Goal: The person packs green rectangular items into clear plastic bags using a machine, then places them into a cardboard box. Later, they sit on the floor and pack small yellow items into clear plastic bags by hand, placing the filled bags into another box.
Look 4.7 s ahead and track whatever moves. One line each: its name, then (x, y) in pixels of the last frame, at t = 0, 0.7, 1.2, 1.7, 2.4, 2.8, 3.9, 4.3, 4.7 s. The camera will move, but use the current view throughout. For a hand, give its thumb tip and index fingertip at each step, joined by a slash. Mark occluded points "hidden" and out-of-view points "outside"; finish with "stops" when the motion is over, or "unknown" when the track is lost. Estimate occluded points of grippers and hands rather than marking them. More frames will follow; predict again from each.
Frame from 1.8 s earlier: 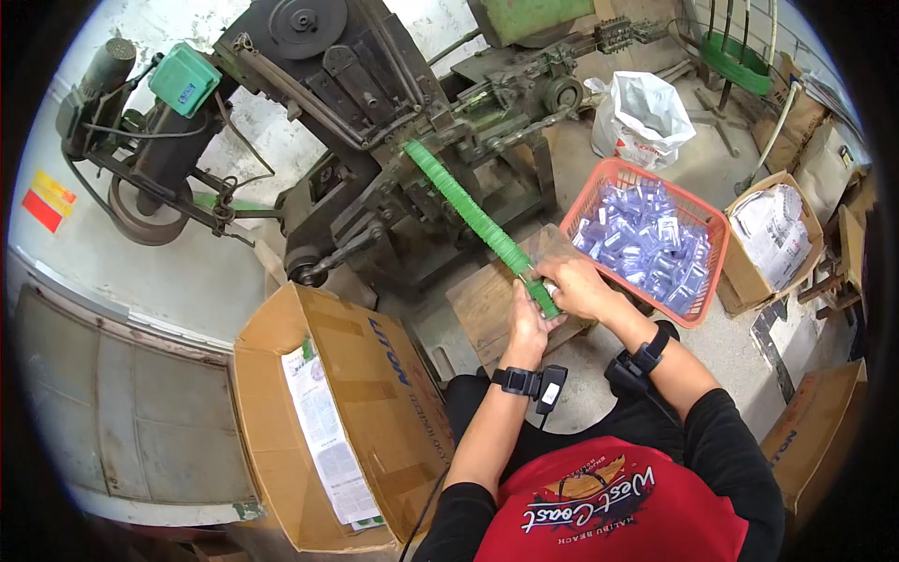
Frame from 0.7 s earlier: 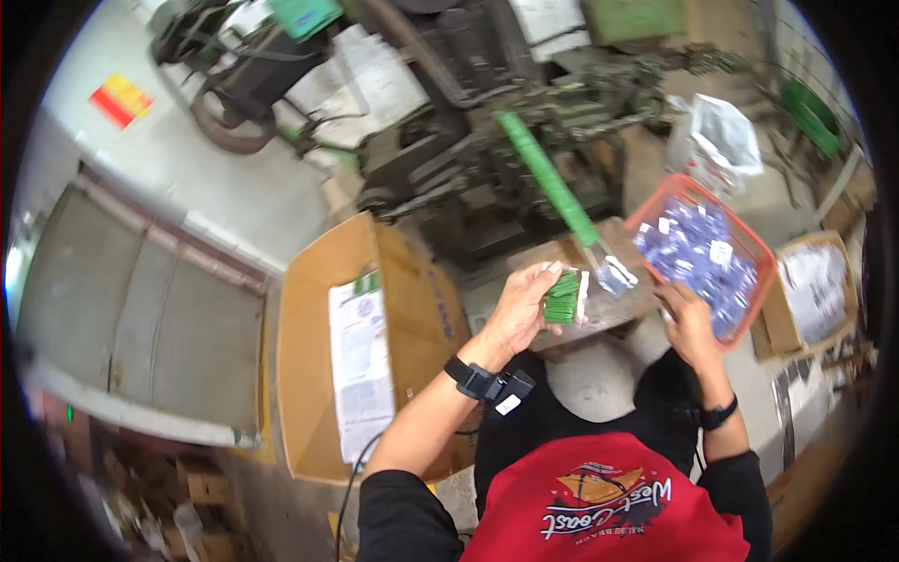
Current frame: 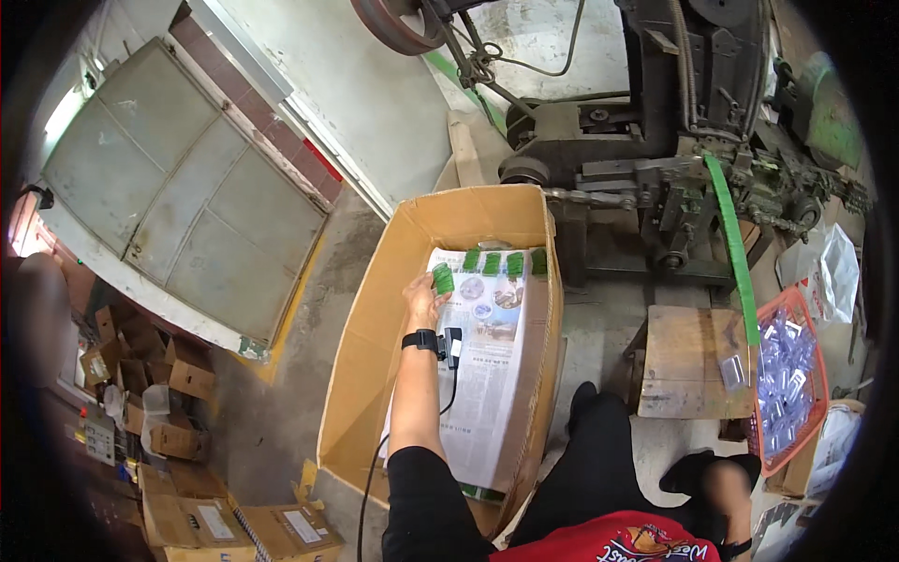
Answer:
bunch of green clips: (442, 280) (444, 265) (446, 260) (441, 269) (446, 261) stops
clear plastic blister case: hidden hidden hidden hidden hidden hidden (684, 422) (663, 466) hidden
left hand: (431, 272)/(434, 272) (438, 275)/(437, 275) (443, 268)/(447, 278) (437, 276)/(439, 280) (435, 276)/(432, 278) (417, 253)/(418, 250) (695, 418)/(692, 415) (672, 445)/(672, 452) (669, 423)/(682, 424)
right hand: (711, 483)/(710, 477) (703, 486)/(702, 484) (695, 498)/(694, 494) (695, 491)/(692, 488) (691, 496)/(689, 493) (740, 428)/(743, 418) (726, 368)/(732, 359) (733, 407)/(744, 391) (681, 431)/(693, 406)

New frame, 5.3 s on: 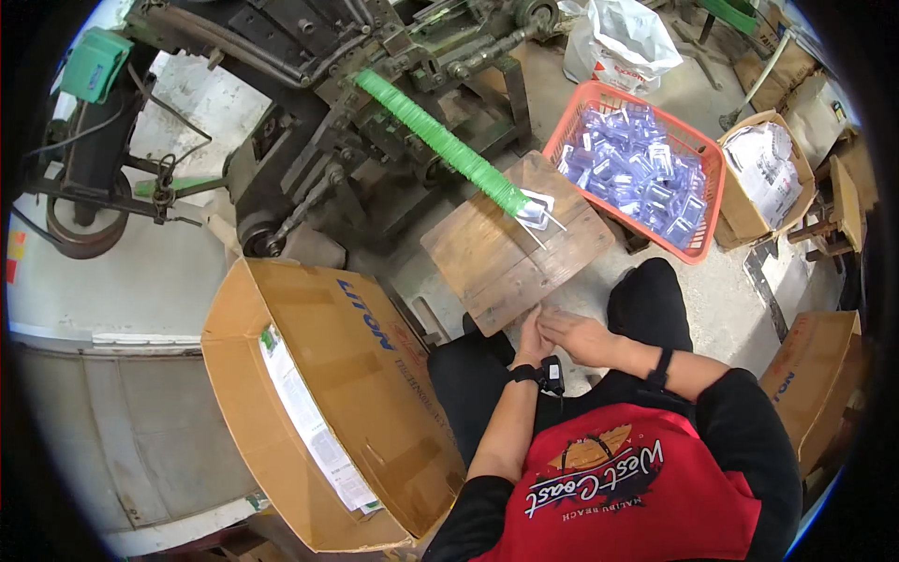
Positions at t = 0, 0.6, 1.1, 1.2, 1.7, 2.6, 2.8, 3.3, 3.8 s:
bunch of green clips: hidden hidden (509, 198) (528, 221) (554, 244) (223, 375) (265, 380) (286, 353) (273, 363)
clear plastic blister case: hidden (554, 301) (558, 246) (556, 249) (558, 249) hidden hidden hidden hidden
left hand: (537, 307)/(553, 304) (544, 291)/(550, 275) (520, 239)/(544, 221) (512, 234)/(534, 215) (525, 221)/(545, 211) (208, 371)/(218, 352) (257, 386)/(263, 374) (287, 361)/(289, 362) (216, 356)/(220, 346)
right hand: (568, 344)/(541, 329) (591, 288)/(580, 265) (533, 191)/(502, 175) (541, 206)/(518, 195) (571, 229)/(552, 216) (606, 276)/(600, 265) (611, 299)/(604, 287) (619, 310)/(616, 300) (568, 219)/(568, 205)

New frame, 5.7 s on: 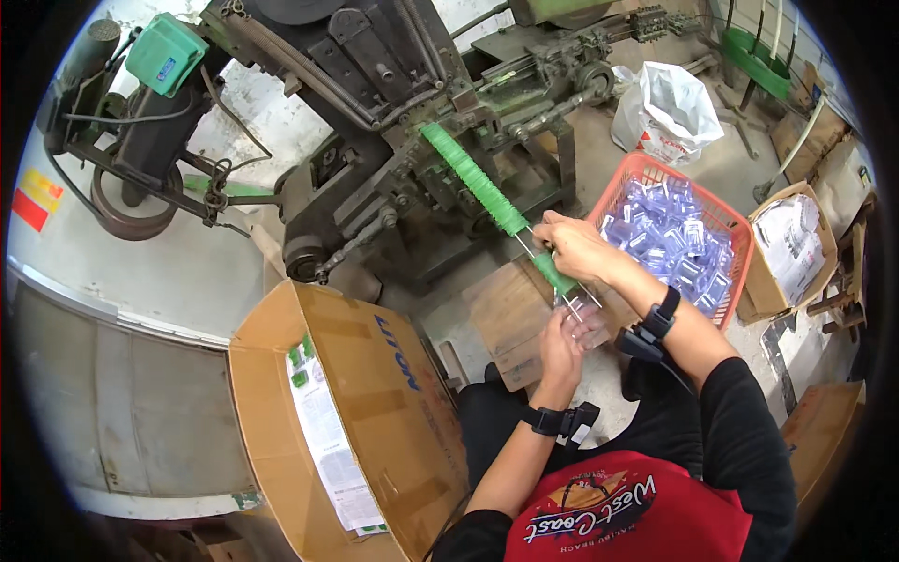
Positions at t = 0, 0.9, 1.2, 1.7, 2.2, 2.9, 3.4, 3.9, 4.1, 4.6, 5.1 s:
bunch of green clips: (553, 273) (587, 322) (605, 352) (605, 370) (567, 375) (313, 406) (313, 393) (304, 397) stops
bunch of green clips: hidden hidden hidden hidden hidden hidden hidden hidden hidden (516, 220) (575, 301)
clear plastic blister case: hidden hidden hidden hidden hidden hidden hidden (586, 251) (574, 200) (568, 334) (581, 312)
left hand: (559, 309)/(580, 304) (569, 296)/(587, 301) (592, 326)/(609, 326) (596, 344)/(612, 336) (558, 349)/(573, 353) (300, 411)/(306, 410) (309, 406)/(309, 409) (240, 342)/(248, 330) (388, 242)/(403, 221) (524, 314)/(547, 306) (545, 294)/(567, 286)
right hand: (562, 251)/(544, 245) (602, 311)/(593, 297) (622, 345)/(616, 329) (628, 364)/(621, 348) (648, 347)/(640, 333) (609, 280)/(605, 270) (609, 289)/(604, 278) (604, 267)/(608, 265) (604, 211)/(603, 212) (544, 220)/(508, 198) (578, 288)/(573, 280)

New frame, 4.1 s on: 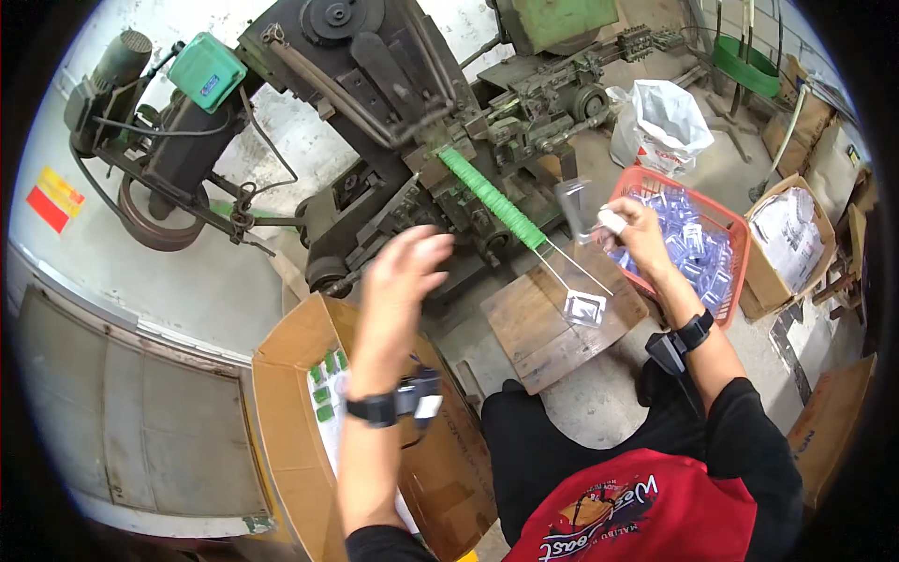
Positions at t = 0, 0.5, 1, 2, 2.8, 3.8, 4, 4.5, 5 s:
bunch of green clips: hidden (526, 234) (584, 302) (287, 388) (330, 434) stops
bunch of green clips: hidden hidden hidden hidden hidden hidden (504, 212) (582, 303) (584, 305)
clear plastic blister case: (576, 209) (580, 335) (590, 312) hidden hidden hidden hidden hidden hidden
clear plastic blister case: hidden hidden hidden hidden (600, 302) (524, 285) (554, 327) (592, 315) hidden
left hand: (423, 241)/(431, 229) (538, 319)/(559, 312) (556, 297)/(575, 290) (266, 381)/(276, 375) (326, 445)/(331, 445) (479, 275)/(510, 262) (517, 311)/(549, 305) (556, 301)/(583, 289) (562, 284)/(587, 285)
right hand: (602, 216)/(601, 217) (550, 231)/(517, 214) (585, 289)/(580, 282) (607, 299)/(603, 293) (608, 294)/(609, 292) (548, 239)/(530, 225) (528, 208)/(496, 191) (586, 278)/(577, 276) (592, 291)/(583, 282)

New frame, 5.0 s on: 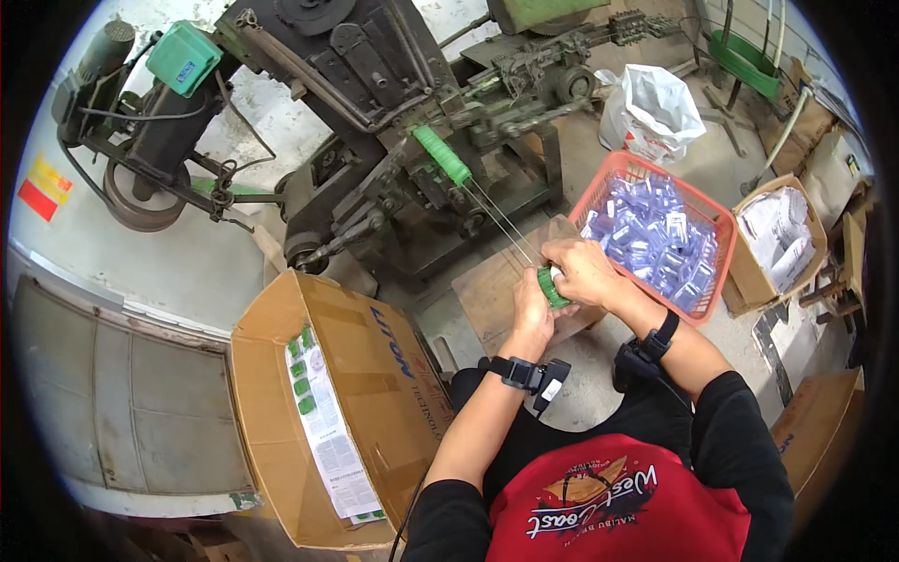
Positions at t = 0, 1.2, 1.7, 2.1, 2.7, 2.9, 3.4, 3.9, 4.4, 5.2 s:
bunch of green clips: (553, 287) (315, 428) stops
bunch of green clips: hidden hidden hidden hidden (455, 169) (462, 170) (561, 283) (569, 297) (479, 334) (333, 438)
clear plastic blister case: hidden hidden hidden (594, 198) (477, 296) (539, 320) (566, 295) hidden hidden hidden
clear plastic blister case: (556, 294) (556, 294) (556, 294) (556, 294) (556, 294) (556, 294) (556, 294) (556, 294) (556, 294) (572, 317)
left hand: (533, 264)/(559, 267) (318, 417)/(322, 416) (308, 441)/(312, 438) (291, 313)/(299, 298) (444, 286)/(463, 273) (508, 301)/(529, 291) (531, 279)/(556, 270) (552, 278)/(572, 276) (458, 299)/(480, 310) (322, 446)/(324, 442)
right hand: (562, 274)/(553, 264) (608, 276)/(605, 267) (582, 292)/(580, 289) (605, 208)/(608, 210) (486, 173)/(453, 152) (482, 171)/(456, 152) (551, 260)/(548, 256) (582, 292)/(576, 275) (623, 294)/(610, 278) (572, 296)/(574, 289)

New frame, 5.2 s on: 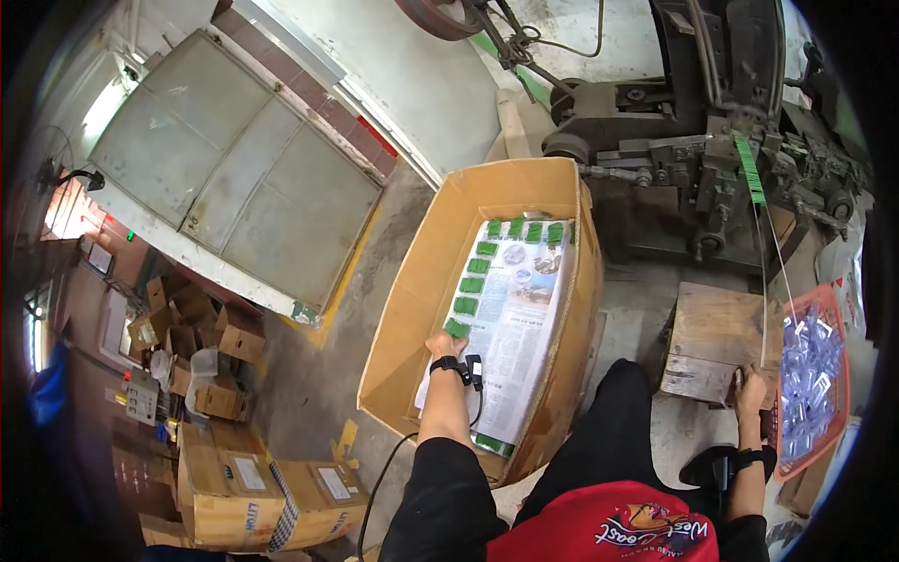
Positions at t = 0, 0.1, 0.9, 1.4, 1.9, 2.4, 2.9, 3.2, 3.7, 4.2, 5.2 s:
bunch of green clips: hidden hidden hidden hidden (754, 185) (754, 216) (763, 346) (762, 345) (756, 410) (521, 244) hidden
clear plastic blister case: (729, 389) (726, 392) (728, 385) (724, 431) (673, 397) (701, 389) (758, 371) (759, 353) hidden hidden hidden
left hand: (443, 330)/(447, 328) (446, 331)/(446, 329) (499, 239)/(499, 229) (738, 409)/(730, 431) (669, 369)/(683, 384) (691, 359)/(707, 375) (745, 331)/(761, 343) (755, 311)/(767, 330) (768, 378)/(765, 397) (513, 220)/(515, 239) (492, 250)/(487, 239)
right hand: (738, 373)/(743, 369) (738, 374)/(743, 369) (741, 378)/(745, 387) (732, 420)/(736, 414) (789, 241)/(775, 193) (766, 212)/(755, 195) (772, 323)/(770, 314) (774, 339)/(774, 325) (803, 421)/(809, 395) (756, 465)/(756, 455) (792, 454)/(795, 442)

